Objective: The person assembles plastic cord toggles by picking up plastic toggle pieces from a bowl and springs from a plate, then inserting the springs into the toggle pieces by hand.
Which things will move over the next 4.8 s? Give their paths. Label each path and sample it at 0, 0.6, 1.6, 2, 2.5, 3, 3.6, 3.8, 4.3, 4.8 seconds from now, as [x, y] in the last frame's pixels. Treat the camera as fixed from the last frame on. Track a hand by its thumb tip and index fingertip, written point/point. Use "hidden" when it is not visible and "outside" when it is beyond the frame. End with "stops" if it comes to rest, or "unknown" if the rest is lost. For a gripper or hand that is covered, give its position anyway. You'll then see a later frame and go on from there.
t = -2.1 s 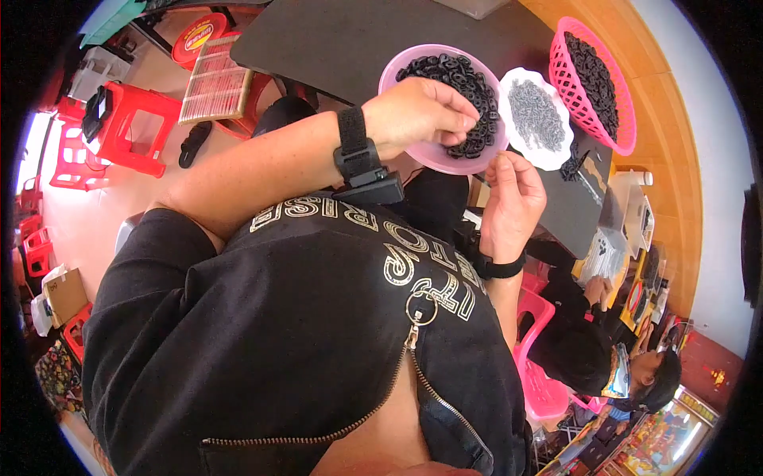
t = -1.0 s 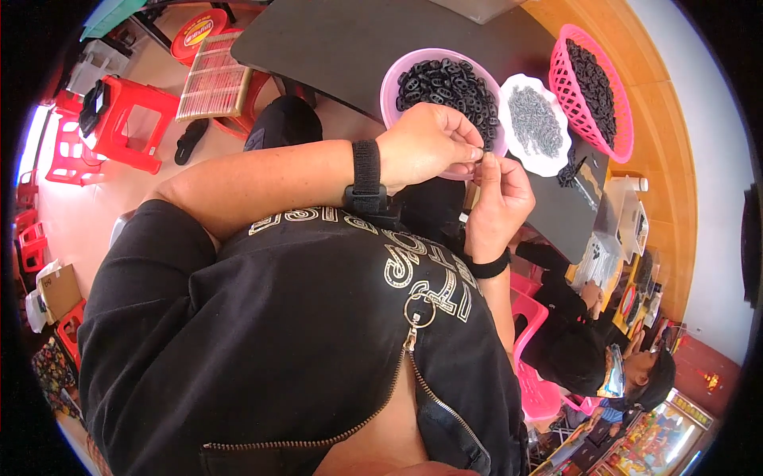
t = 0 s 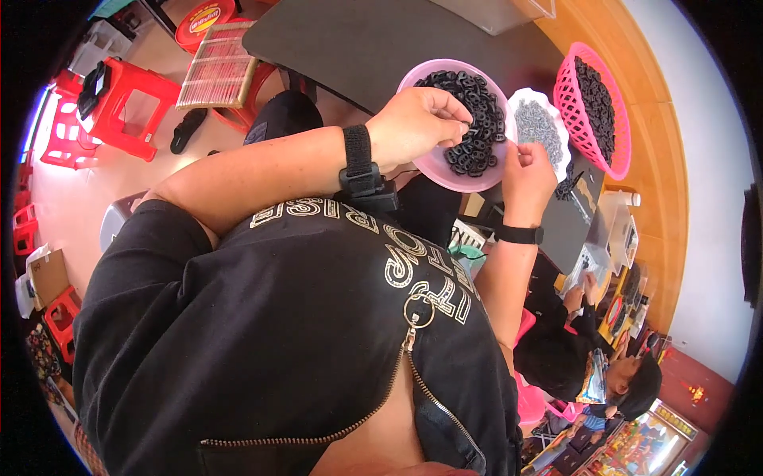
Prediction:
black plastic toggle plunger: [467, 127] [489, 151] [480, 153] [483, 155] [486, 159] [483, 166] hidden hidden hidden hidden
black plastic toggle housing: hidden [501, 152] [488, 150] [490, 155] [489, 161] [485, 169] hidden hidden hidden hidden
left hand: [466, 129]/[470, 123] [484, 148]/[486, 145] [476, 152]/[481, 145] [479, 150]/[483, 146] [482, 150]/[482, 158] [483, 153]/[480, 164] [429, 105]/[433, 100] [373, 37]/[382, 36] [365, 37]/[370, 34] [381, 52]/[384, 48]
right hand: [512, 147]/[522, 150] [509, 158]/[507, 148] [482, 161]/[492, 143] [474, 162]/[494, 147] [474, 164]/[493, 149] [475, 165]/[489, 156] [562, 170]/[555, 168] [559, 206]/[555, 200] [557, 206]/[555, 200] [554, 201]/[550, 197]

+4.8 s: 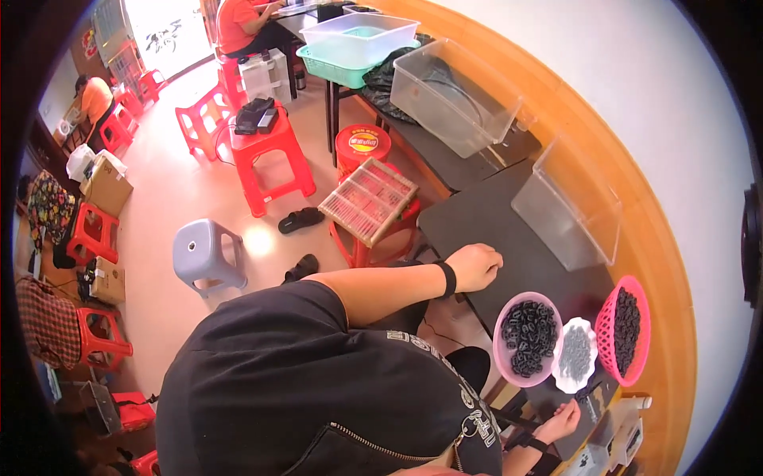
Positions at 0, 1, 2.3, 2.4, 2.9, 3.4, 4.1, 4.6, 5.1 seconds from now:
left hand: [495, 268]/[497, 265] [552, 48]/[580, 56] [481, 276]/[484, 275] stops
right hand: [573, 401]/[571, 398] [572, 397]/[571, 394] [564, 369]/[564, 369] [564, 369]/[564, 369] [581, 369]/[580, 373] [581, 368]/[584, 367] [585, 367]/[584, 368] [582, 368]/[583, 365] [565, 370]/[567, 367]

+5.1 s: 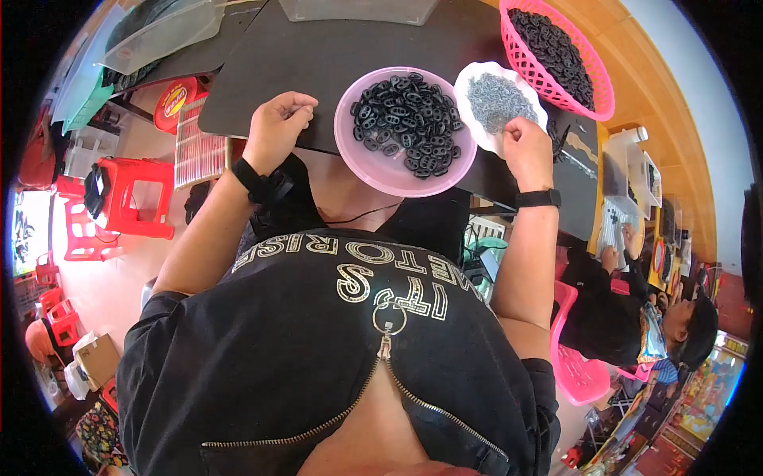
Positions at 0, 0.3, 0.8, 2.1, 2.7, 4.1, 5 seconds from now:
small metal spring: hidden hidden [525, 118] [530, 166] [527, 168] [438, 188] [432, 191]
left hand: [309, 108]/[316, 104] [309, 107]/[316, 103] [310, 106]/[316, 103] [396, 149]/[392, 140] [395, 156]/[388, 146] [420, 191]/[426, 184] [424, 193]/[430, 179]
right hand: [509, 134]/[510, 130] [508, 132]/[510, 129] [528, 119]/[530, 122] [537, 169]/[534, 164] [532, 170]/[533, 164] [447, 186]/[446, 183] [439, 189]/[439, 190]

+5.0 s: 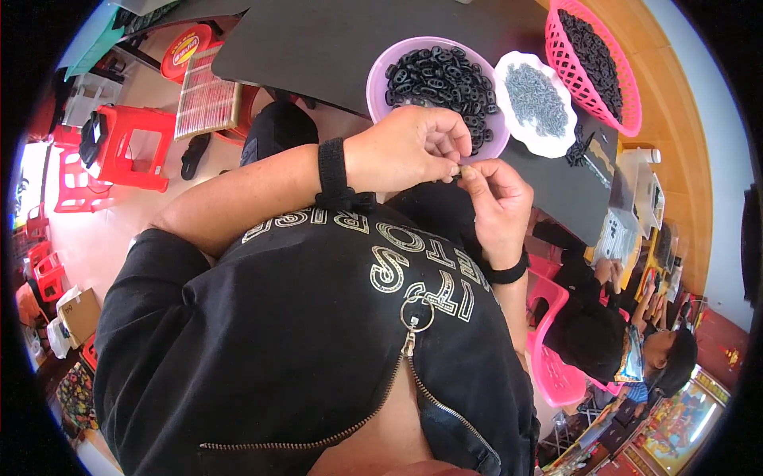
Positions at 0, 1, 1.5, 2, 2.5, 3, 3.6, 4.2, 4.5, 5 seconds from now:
small metal spring: [460, 170] [459, 132] [472, 141] [475, 147] [475, 148] [474, 148] [478, 154] [473, 150] [478, 146] [480, 156]
black plastic toggle plunger: [457, 176] [455, 137] [467, 147] [471, 152] [471, 153] [470, 153] [472, 159] [469, 155] [476, 151] [475, 160]
black plastic toggle housing: hidden [518, 142] [512, 154] [498, 156] [508, 152] [498, 151] [493, 149] [504, 158] [480, 168] [486, 163]
left hand: [453, 171]/[461, 157] [452, 136]/[465, 132] [459, 143]/[472, 139] [460, 149]/[472, 144] [461, 151]/[472, 146] [461, 150]/[472, 145] [465, 156]/[476, 150] [462, 152]/[472, 147] [470, 149]/[480, 142] [472, 156]/[482, 151]
right hand: [466, 169]/[465, 170] [512, 144]/[520, 139] [519, 158]/[520, 142] [503, 159]/[505, 147] [515, 156]/[516, 141] [498, 158]/[506, 141] [491, 159]/[498, 142] [503, 163]/[509, 161] [482, 173]/[489, 167] [492, 161]/[488, 157]

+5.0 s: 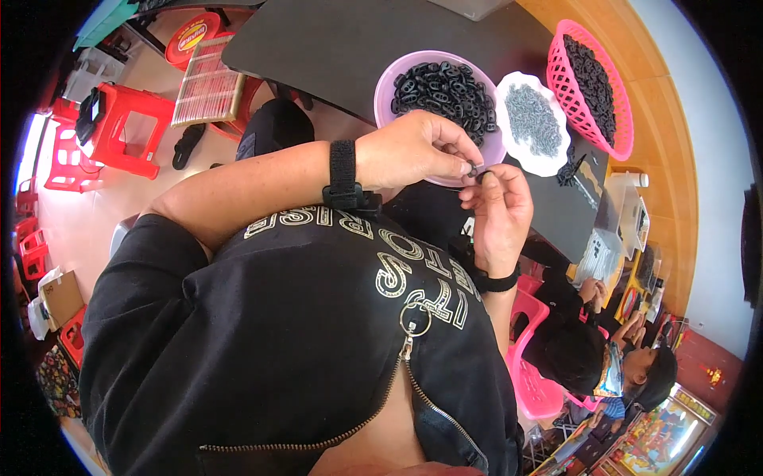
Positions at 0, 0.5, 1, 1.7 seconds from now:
right hand: [488, 175]/[485, 171] [488, 172]/[487, 163] [480, 172]/[482, 157] [483, 170]/[485, 150]

